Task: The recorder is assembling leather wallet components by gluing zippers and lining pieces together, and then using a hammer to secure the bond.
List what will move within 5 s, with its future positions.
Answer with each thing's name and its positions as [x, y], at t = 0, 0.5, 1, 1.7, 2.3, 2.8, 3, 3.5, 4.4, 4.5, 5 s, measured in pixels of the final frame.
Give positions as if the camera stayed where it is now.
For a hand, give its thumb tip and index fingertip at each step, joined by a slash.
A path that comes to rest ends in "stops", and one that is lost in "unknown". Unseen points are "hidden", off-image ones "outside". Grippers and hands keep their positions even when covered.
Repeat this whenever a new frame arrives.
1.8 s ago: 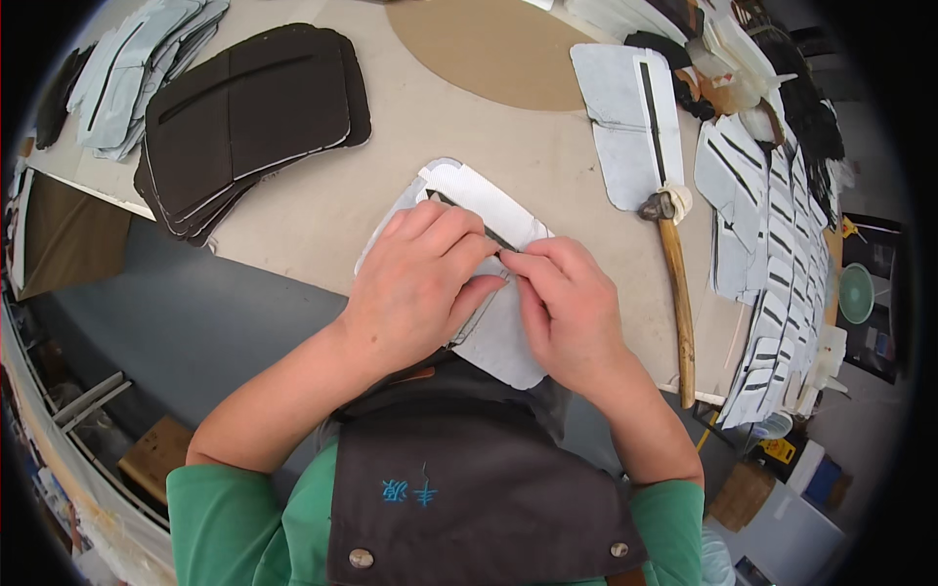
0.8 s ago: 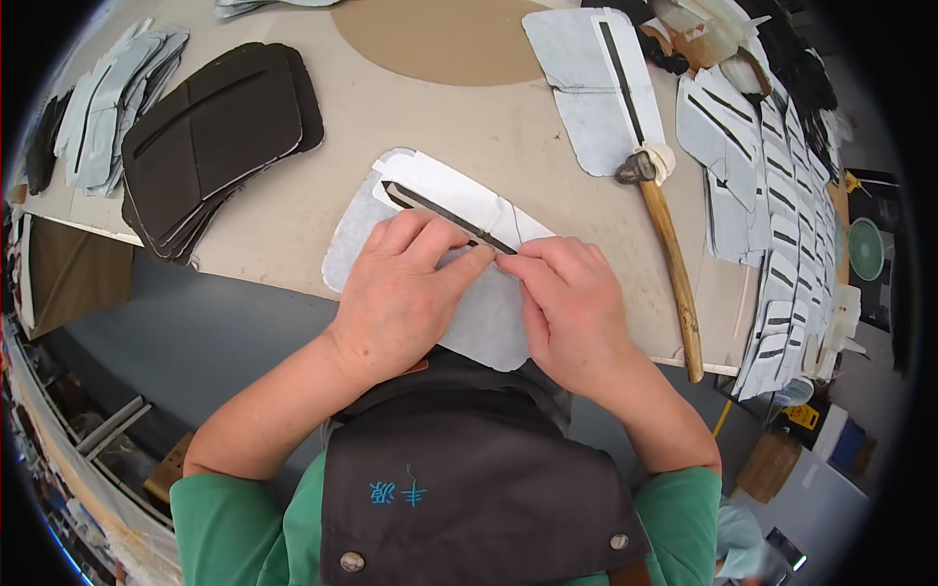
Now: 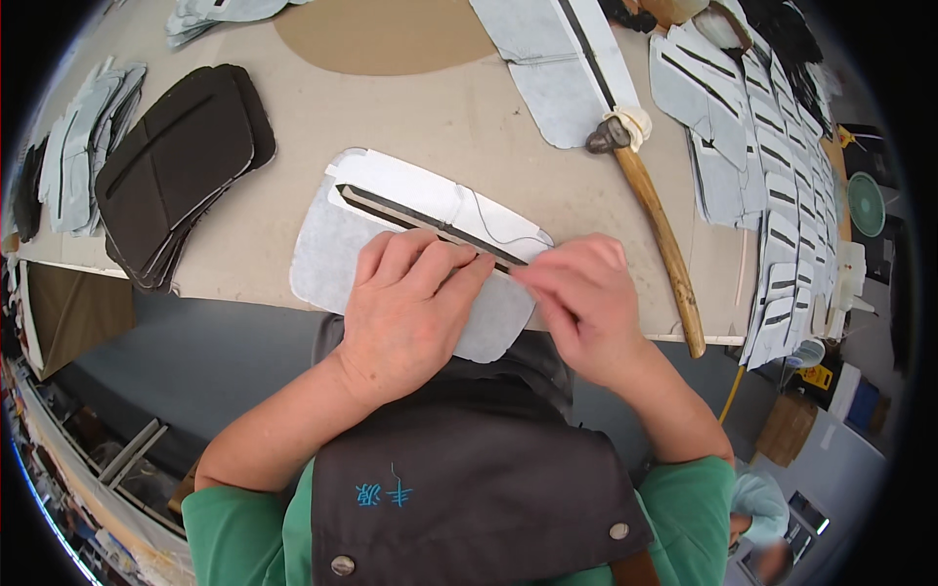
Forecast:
white-backed leather panel with zipper slot: [421, 253] [421, 253] [413, 259] [405, 257] [402, 256] [411, 252] [417, 253] [481, 166] [443, 187] stops
left hand: [458, 289]/[487, 258] [449, 294]/[489, 271] [415, 284]/[420, 256] [418, 282]/[422, 255] [372, 266]/[360, 246] [381, 308]/[361, 310] [432, 380]/[423, 369] [264, 231]/[266, 210] [365, 243]/[364, 208] [367, 243]/[368, 202] [376, 241]/[372, 212]
right hand: [549, 293]/[519, 269] [556, 289]/[540, 247] [475, 255]/[453, 205] [475, 267]/[435, 244] [416, 234]/[379, 195] [447, 167]/[434, 128] [397, 185]/[402, 140] [552, 245]/[542, 237] [437, 244]/[441, 215] [430, 235]/[435, 215] [433, 231]/[412, 214]

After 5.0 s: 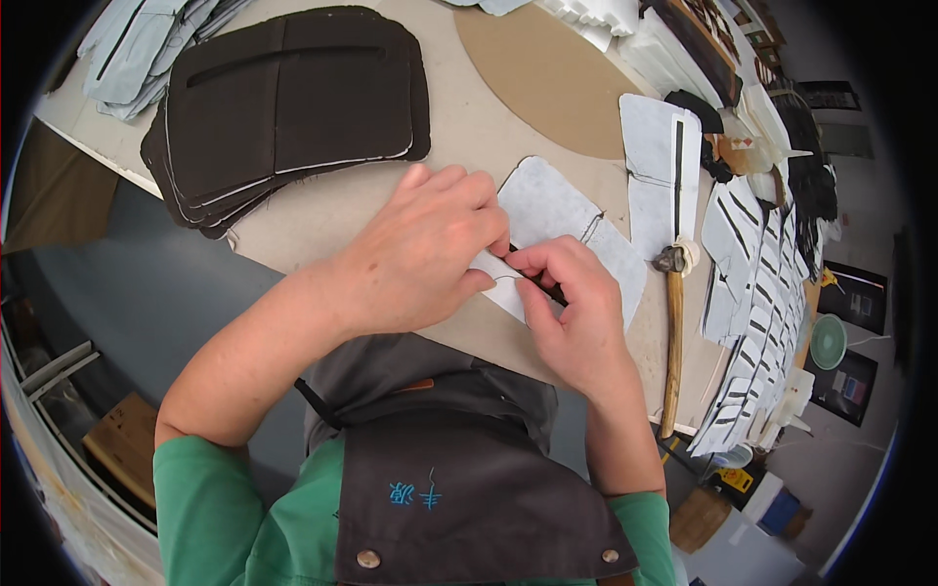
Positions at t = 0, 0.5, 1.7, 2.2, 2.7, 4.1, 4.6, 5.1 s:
white-backed leather panel with zipper slot: [554, 255] [552, 258] [553, 264] [543, 262] stops
left hand: [474, 278]/[491, 253] [473, 289]/[494, 257] [503, 310]/[525, 285] [509, 323]/[540, 304] [544, 357]/[578, 337] [551, 360]/[585, 345] [558, 356]/[581, 339] [543, 356]/[566, 351]
right hand: [525, 287]/[519, 268] [551, 325]/[563, 301] [564, 327]/[556, 306] [565, 354]/[554, 318] [586, 360]/[591, 330] [595, 354]/[607, 322] stops

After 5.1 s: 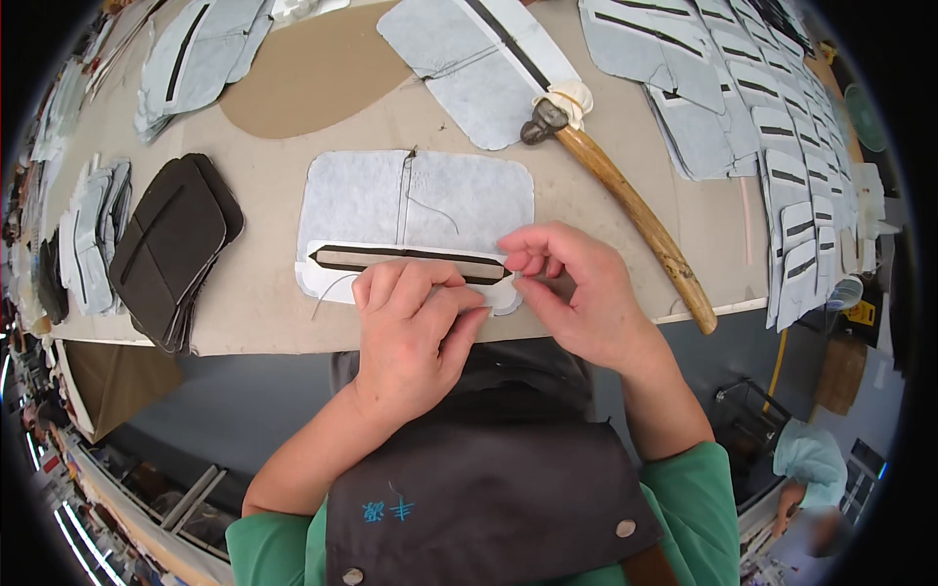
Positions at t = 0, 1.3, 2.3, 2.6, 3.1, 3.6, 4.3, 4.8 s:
left hand: [470, 313]/[477, 299] [452, 328]/[463, 313] [474, 316]/[494, 294] [481, 311]/[489, 285] [485, 300]/[487, 282] [486, 308]/[496, 287] [497, 313]/[512, 294] [483, 310]/[496, 279]
right hand: [526, 280]/[508, 247] [523, 264]/[526, 253] [514, 263]/[525, 252] [513, 263]/[513, 239] [491, 220]/[507, 180] [485, 194]/[513, 188] [538, 269]/[531, 251] [526, 264]/[522, 251]

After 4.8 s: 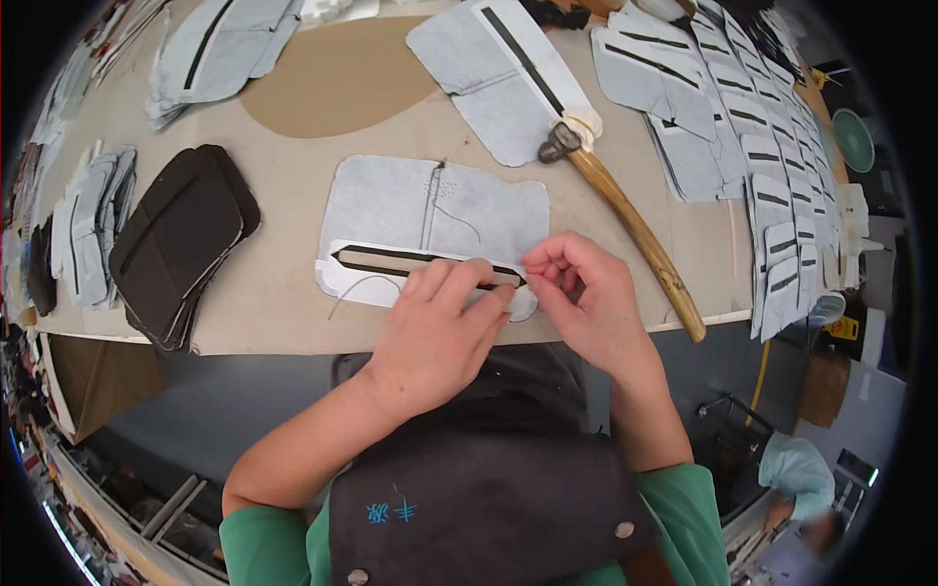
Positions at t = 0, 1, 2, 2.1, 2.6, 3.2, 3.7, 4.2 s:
wooden-handled hammer with wrapped head: [624, 208] [624, 208] [624, 208] [624, 208] [619, 203] [550, 284] [542, 249] [596, 233]
left hand: [494, 321]/[509, 292] [463, 332]/[479, 305] [411, 330]/[413, 293] [411, 332]/[412, 296] [357, 288]/[358, 266] [415, 292]/[425, 265] [419, 296]/[411, 266] [420, 297]/[409, 262]
right hand: [535, 278]/[533, 266] [513, 290]/[520, 285] [499, 280]/[482, 262] [577, 225]/[585, 197] [615, 225]/[618, 216] [554, 305]/[552, 302] [543, 287]/[553, 286] [575, 270]/[582, 279]

